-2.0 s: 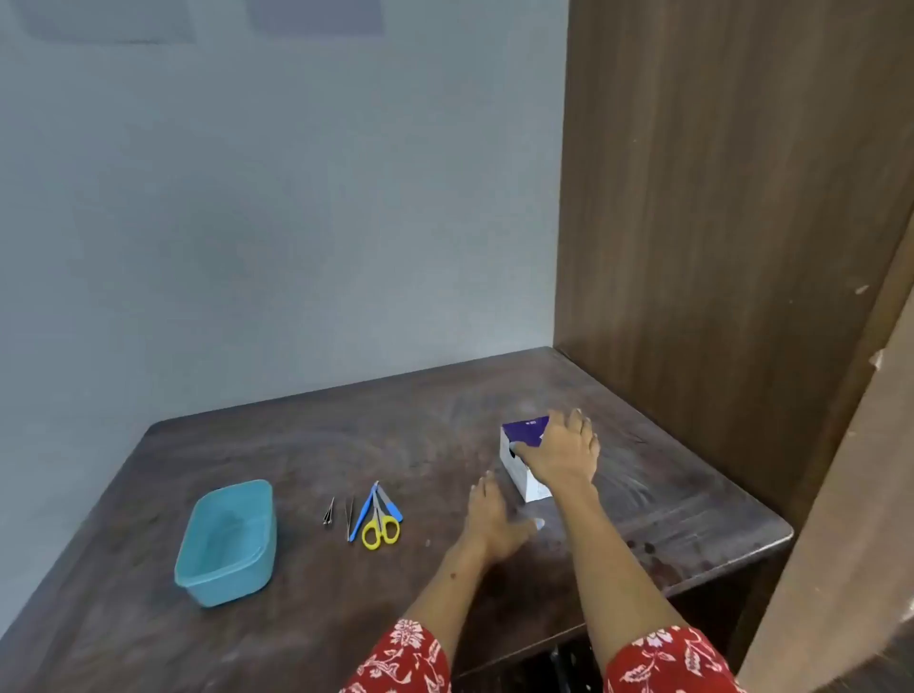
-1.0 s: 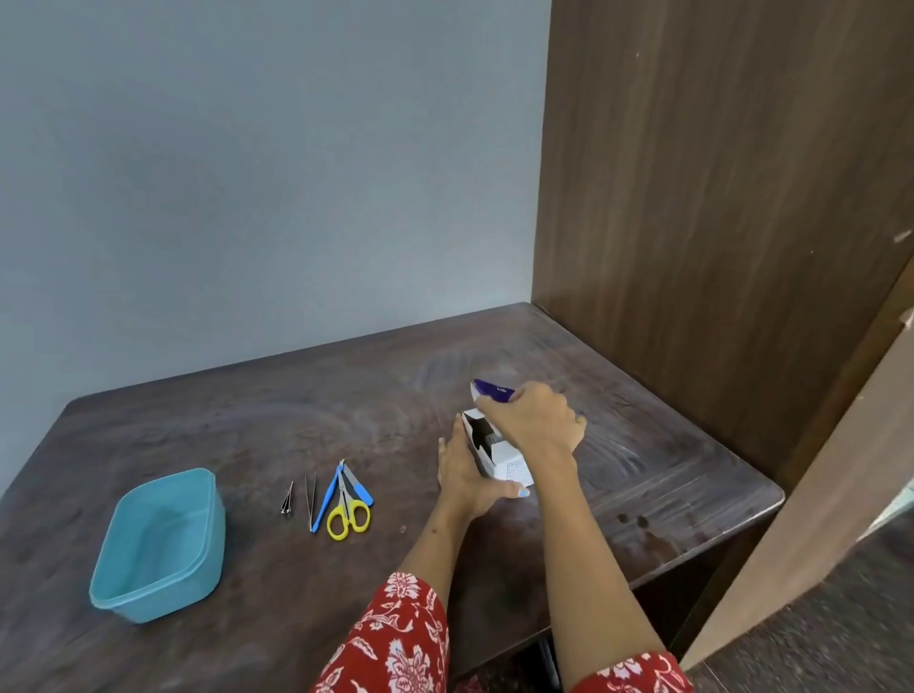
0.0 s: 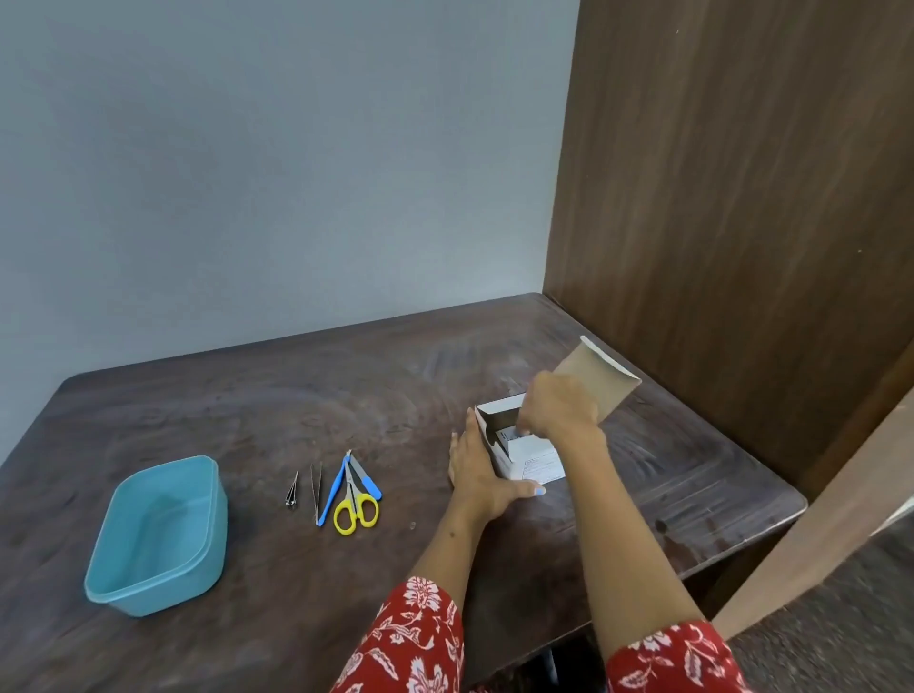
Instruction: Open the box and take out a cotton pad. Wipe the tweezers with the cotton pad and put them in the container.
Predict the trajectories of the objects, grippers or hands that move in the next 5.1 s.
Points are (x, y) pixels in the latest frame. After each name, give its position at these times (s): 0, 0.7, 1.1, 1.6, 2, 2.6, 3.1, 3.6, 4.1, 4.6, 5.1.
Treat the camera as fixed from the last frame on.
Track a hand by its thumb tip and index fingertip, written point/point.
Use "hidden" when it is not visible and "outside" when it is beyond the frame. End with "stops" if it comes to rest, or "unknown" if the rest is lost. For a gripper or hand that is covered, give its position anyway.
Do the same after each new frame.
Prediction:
small white cotton pad: hidden (510, 429) (510, 427) (514, 432) (654, 376) (532, 400) (530, 433) (484, 415) (380, 456) (392, 424) (404, 422)
metal nail file with blue handle: (366, 479) (366, 479) (366, 479) (366, 479) (366, 479) (366, 479) (366, 479) (366, 479) (366, 479) (366, 479) (382, 469)
left hand: (547, 490)/(473, 412) (548, 487)/(477, 414) (548, 489)/(477, 414) (543, 485)/(469, 411) (549, 486)/(482, 415) (548, 484)/(475, 409) (543, 473)/(469, 406) (446, 537)/(426, 480) (371, 525)/(367, 509) (388, 488)/(361, 505) (361, 510)/(360, 505)
right hand: (529, 419)/(535, 401) (538, 420)/(517, 416) (522, 416)/(514, 420) (520, 417)/(523, 429) (647, 361)/(646, 357) (533, 402)/(531, 401) (506, 438)/(510, 424) (485, 432)/(481, 397) (382, 461)/(384, 447) (395, 428)/(401, 422) (404, 421)/(411, 418)

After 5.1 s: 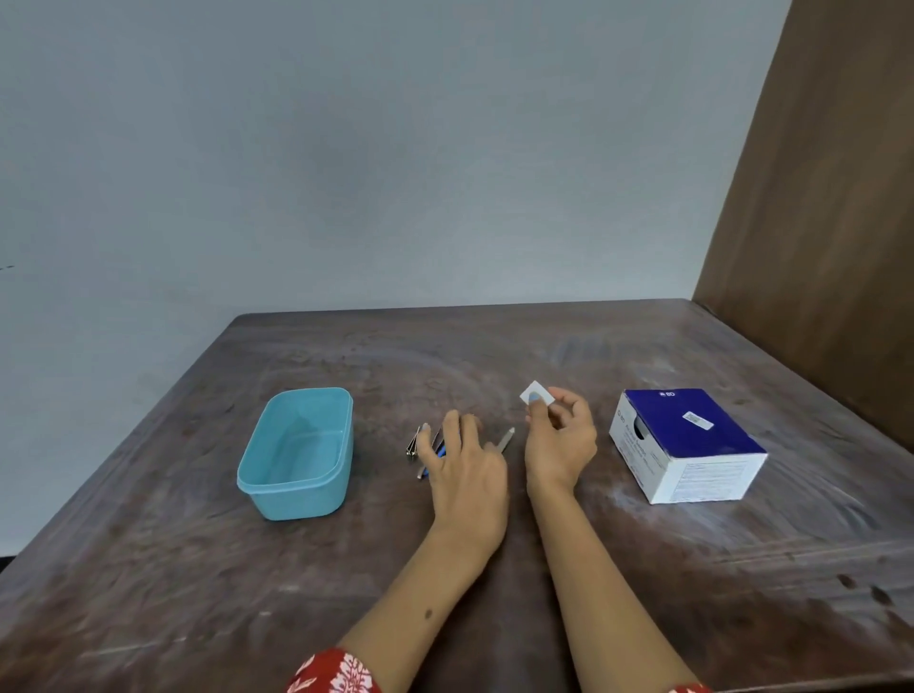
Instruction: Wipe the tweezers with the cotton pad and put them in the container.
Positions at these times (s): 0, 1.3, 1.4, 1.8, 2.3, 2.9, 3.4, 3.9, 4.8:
small white cotton pad: (537, 394) (464, 399) (464, 400) (465, 406) (471, 406) (459, 412) (457, 422) (464, 419) (454, 417)
metal nail file with blue handle: (504, 442) (461, 378) (463, 378) (466, 384) (467, 388) (454, 390) (450, 386) (440, 384) (448, 389)
left hand: (476, 479)/(477, 473) (467, 420)/(466, 393) (465, 421)/(466, 394) (472, 420)/(469, 396) (465, 403)/(465, 389) (457, 396)/(457, 386) (451, 392)/(458, 384) (438, 387)/(442, 378) (447, 396)/(446, 381)
right hand: (536, 395)/(546, 391) (471, 412)/(462, 405) (469, 411)/(463, 404) (468, 410)/(488, 392) (472, 411)/(497, 393) (456, 419)/(481, 396) (452, 426)/(471, 401) (467, 419)/(487, 386) (466, 418)/(501, 362)

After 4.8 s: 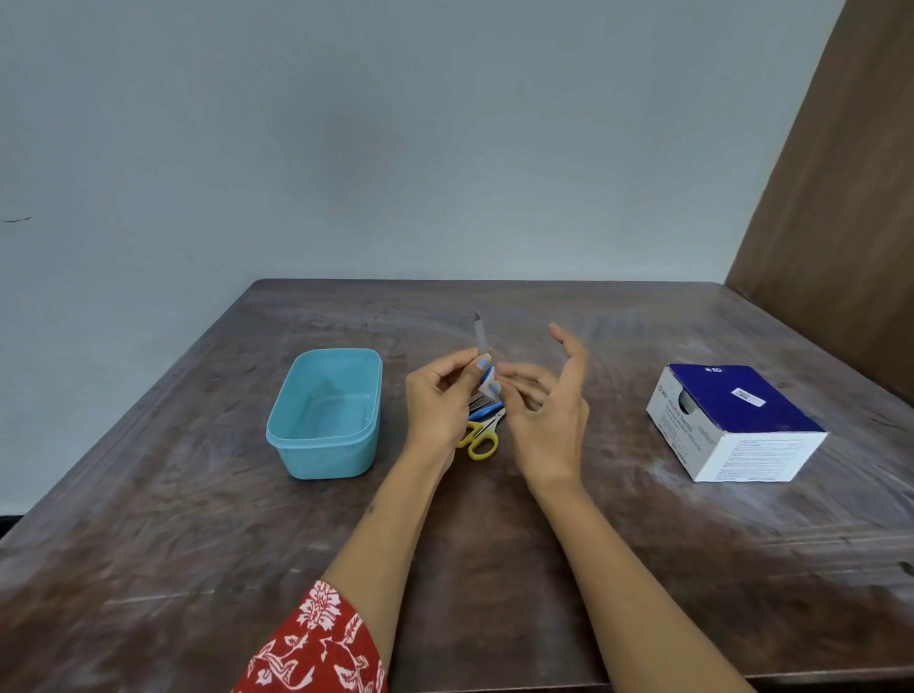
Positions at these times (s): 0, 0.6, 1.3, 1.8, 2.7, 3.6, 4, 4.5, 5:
small white cotton pad: (491, 383) (490, 389) (488, 389) (493, 382) (491, 386) (491, 383) (488, 389) (492, 385) (518, 368)
right hand: (503, 384)/(545, 326) (494, 381)/(523, 349) (486, 387)/(517, 359) (491, 385)/(517, 356) (492, 385)/(516, 356) (492, 380)/(522, 362) (488, 386)/(518, 367) (494, 383)/(521, 368) (524, 370)/(549, 362)

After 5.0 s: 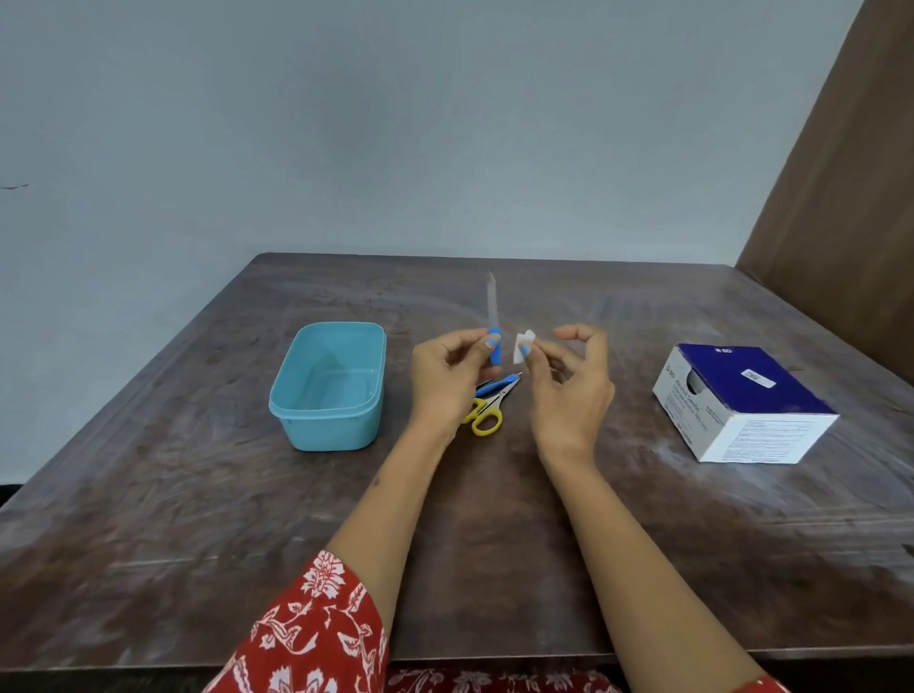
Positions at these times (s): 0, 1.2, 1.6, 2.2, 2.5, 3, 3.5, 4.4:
small white cotton pad: (524, 344) (539, 348) (520, 353) (520, 351) (540, 348) (540, 351) (541, 351) (532, 354)
metal nail file with blue handle: (494, 321) (533, 375) (519, 364) (519, 365) (535, 382) (534, 385) (533, 388) (527, 389)
left hand: (490, 340)/(490, 334) (526, 395)/(528, 392) (510, 381)/(514, 379) (509, 383)/(518, 379) (529, 399)/(530, 396) (528, 403)/(534, 401) (523, 405)/(525, 403) (513, 407)/(519, 404)
right hand: (530, 347)/(556, 339) (552, 342)/(595, 341) (527, 351)/(569, 342) (531, 352)/(571, 339) (551, 344)/(594, 340) (551, 345)/(591, 343) (554, 348)/(590, 342) (547, 358)/(566, 338)

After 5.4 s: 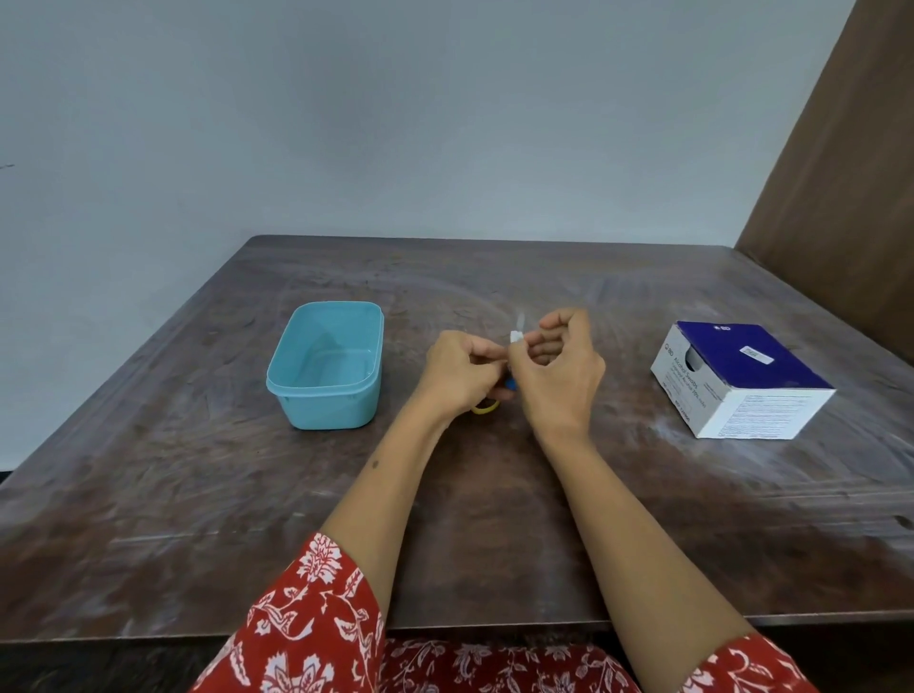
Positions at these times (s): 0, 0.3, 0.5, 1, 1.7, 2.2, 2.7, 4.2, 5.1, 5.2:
small white cotton pad: (516, 337) (525, 334) (527, 328) (522, 328) (517, 336) (524, 333) (536, 325) (519, 328) (497, 344) (498, 343)
metal nail file with blue handle: (516, 351) (522, 352) (521, 354) (519, 351) (517, 347) (514, 370) (524, 369) (518, 334) (494, 315) (497, 313)
left hand: (504, 366)/(516, 361) (507, 371)/(518, 363) (510, 368)/(515, 358) (516, 363)/(524, 348) (496, 384)/(524, 359) (500, 392)/(526, 368) (509, 397)/(531, 375) (500, 377)/(522, 349) (500, 328)/(509, 336) (503, 328)/(508, 334)
right hand: (520, 332)/(543, 327) (529, 333)/(551, 323) (538, 331)/(554, 321) (533, 334)/(554, 317) (520, 336)/(544, 325) (528, 336)/(551, 327) (542, 322)/(559, 321) (523, 330)/(537, 311) (498, 348)/(505, 329) (503, 344)/(509, 326)

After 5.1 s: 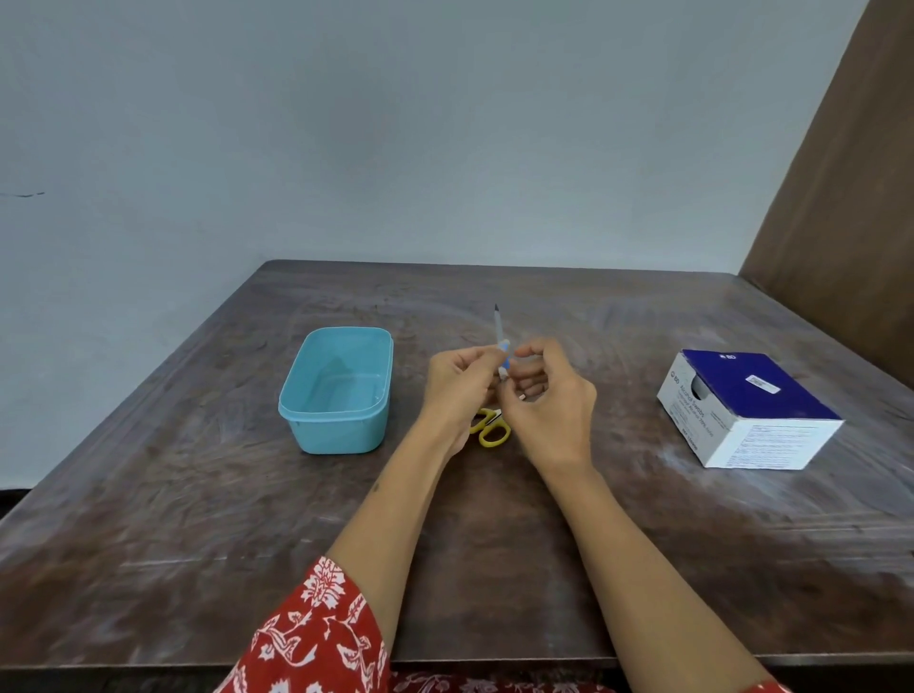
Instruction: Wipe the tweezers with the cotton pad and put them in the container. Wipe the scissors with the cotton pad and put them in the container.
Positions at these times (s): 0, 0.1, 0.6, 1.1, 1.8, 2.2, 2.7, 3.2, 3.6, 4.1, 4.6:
small white cotton pad: (504, 370) (506, 369) (513, 364) (513, 370) (513, 379) (541, 371) (552, 376) (557, 369) (588, 360) stops
metal nail file with blue handle: (501, 342) (504, 340) (506, 350) (497, 340) (500, 327) (396, 277) (356, 399) (361, 395) stops
small yellow-handled scissors: (491, 426) (491, 426) (491, 426) (491, 426) (491, 426) (491, 426) (491, 426) (491, 426) (515, 407) (509, 388) (515, 366)
left hand: (507, 355)/(516, 362) (510, 355)/(515, 360) (506, 359)/(509, 357) (497, 352)/(508, 349) (503, 342)/(513, 335) (393, 292)/(401, 281) (349, 384)/(349, 371) (367, 336)/(379, 344) (497, 426)/(491, 425) (498, 484)/(493, 458) (494, 366)/(497, 363)
right hand: (505, 375)/(512, 356) (510, 371)/(516, 353) (510, 363)/(532, 339) (502, 369)/(524, 354) (508, 360)/(543, 354) (542, 348)/(578, 355) (556, 344)/(585, 360) (565, 345)/(585, 358) (592, 351)/(609, 357) (590, 353)/(605, 356) (604, 342)/(629, 350)

